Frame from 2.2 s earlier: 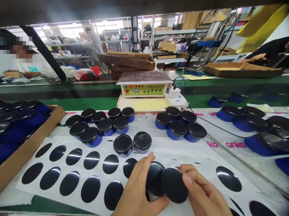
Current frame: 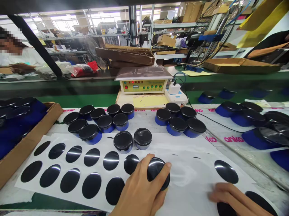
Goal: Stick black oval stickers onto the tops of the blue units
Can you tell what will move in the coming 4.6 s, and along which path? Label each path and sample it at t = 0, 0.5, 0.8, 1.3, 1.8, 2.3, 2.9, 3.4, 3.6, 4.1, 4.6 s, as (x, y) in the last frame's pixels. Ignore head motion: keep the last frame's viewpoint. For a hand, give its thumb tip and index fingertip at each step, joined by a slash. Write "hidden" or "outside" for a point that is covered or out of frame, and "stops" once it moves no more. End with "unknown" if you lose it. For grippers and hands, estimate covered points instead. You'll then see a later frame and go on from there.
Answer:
blue unit with black top: (158, 173) (149, 161) (151, 158) stops
black oval sticker: (158, 170) (149, 159) (151, 157) stops
blue unit with black top: (128, 111) (128, 111) (128, 111) (139, 115) (139, 115) (139, 116) (139, 116) (139, 114) (141, 113) (139, 115) (136, 117)
black oval sticker: hidden hidden hidden (140, 101) (137, 111) (138, 113) (138, 113) (139, 113) (141, 111) (138, 113) (136, 114)
blue unit with black top: (177, 127) (177, 127) (177, 127) (177, 127) (177, 127) (177, 127) (177, 127) (177, 127) (177, 127) (182, 136) (189, 147)
blue unit with black top: (163, 117) (163, 117) (163, 117) (163, 117) (163, 117) (163, 117) (163, 116) (163, 114) (163, 114) (162, 118) (177, 124)
left hand: (157, 186)/(168, 163) (153, 169)/(163, 155) (140, 140)/(141, 122) (141, 120)/(138, 105) (142, 123)/(131, 99) (141, 122)/(132, 100) (141, 122)/(133, 100) (142, 121)/(142, 107) (141, 120)/(148, 110) (150, 122)/(154, 107) (173, 131)/(185, 118)

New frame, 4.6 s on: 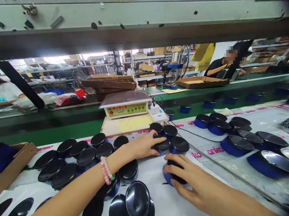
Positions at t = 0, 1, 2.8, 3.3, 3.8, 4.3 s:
blue unit with black top: (128, 170) (130, 168) (137, 182) stops
blue unit with black top: (175, 172) (177, 179) hidden (117, 151) (135, 157) (140, 160)
left hand: (158, 156)/(166, 139) (133, 176)/(131, 154) (109, 205)/(110, 179) (92, 192)/(96, 167) (97, 178)/(103, 160) (143, 153)/(146, 144)

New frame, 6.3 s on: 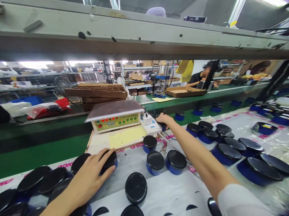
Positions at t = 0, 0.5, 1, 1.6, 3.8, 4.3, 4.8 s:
bunch of blue units with black tops: (163, 125) (182, 117) (244, 135) (243, 137) stops
right hand: (157, 119)/(160, 117) (176, 115)/(175, 111) (228, 124)/(230, 120) (186, 146)/(185, 143) unknown

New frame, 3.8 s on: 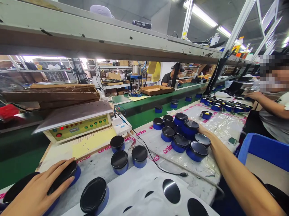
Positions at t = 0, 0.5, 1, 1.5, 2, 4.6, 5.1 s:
blue unit with black top: (94, 196) (94, 196) (94, 196) (94, 196) (92, 196) outside outside

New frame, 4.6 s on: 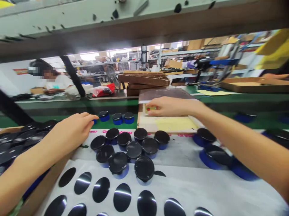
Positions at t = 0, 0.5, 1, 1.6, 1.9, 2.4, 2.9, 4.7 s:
blue unit with black top: (214, 157) (214, 158) (224, 167) (243, 184) (213, 167) (238, 181) (234, 180) (228, 190)
blue unit with black top: (205, 137) (207, 136) (203, 140) (213, 141) (213, 141) (204, 162) (209, 149) (174, 168)
blue unit with black top: (244, 169) (244, 169) (244, 169) (244, 169) (244, 169) (244, 169) (247, 164) (206, 149)
left hand: (94, 122)/(99, 120) (199, 147)/(214, 136) (207, 150)/(215, 133) (197, 152)/(207, 133) (196, 146)/(210, 133) (216, 176)/(209, 148) (216, 160)/(216, 138) unknown
right hand: (149, 114)/(149, 111) (220, 168)/(204, 148) unknown

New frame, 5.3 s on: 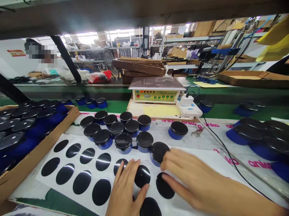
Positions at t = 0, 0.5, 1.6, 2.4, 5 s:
blue unit with black top: (159, 154) (159, 154) (164, 187) (166, 187) hidden
left hand: (141, 181)/(140, 161) (141, 179)/(139, 161) (167, 204)/(153, 156) (167, 197)/(156, 158) (158, 129)/(161, 119)
right hand: (164, 176)/(159, 170) (172, 195)/(167, 193) (176, 165)/(183, 179) (171, 167)/(180, 181) (242, 130)/(242, 116)

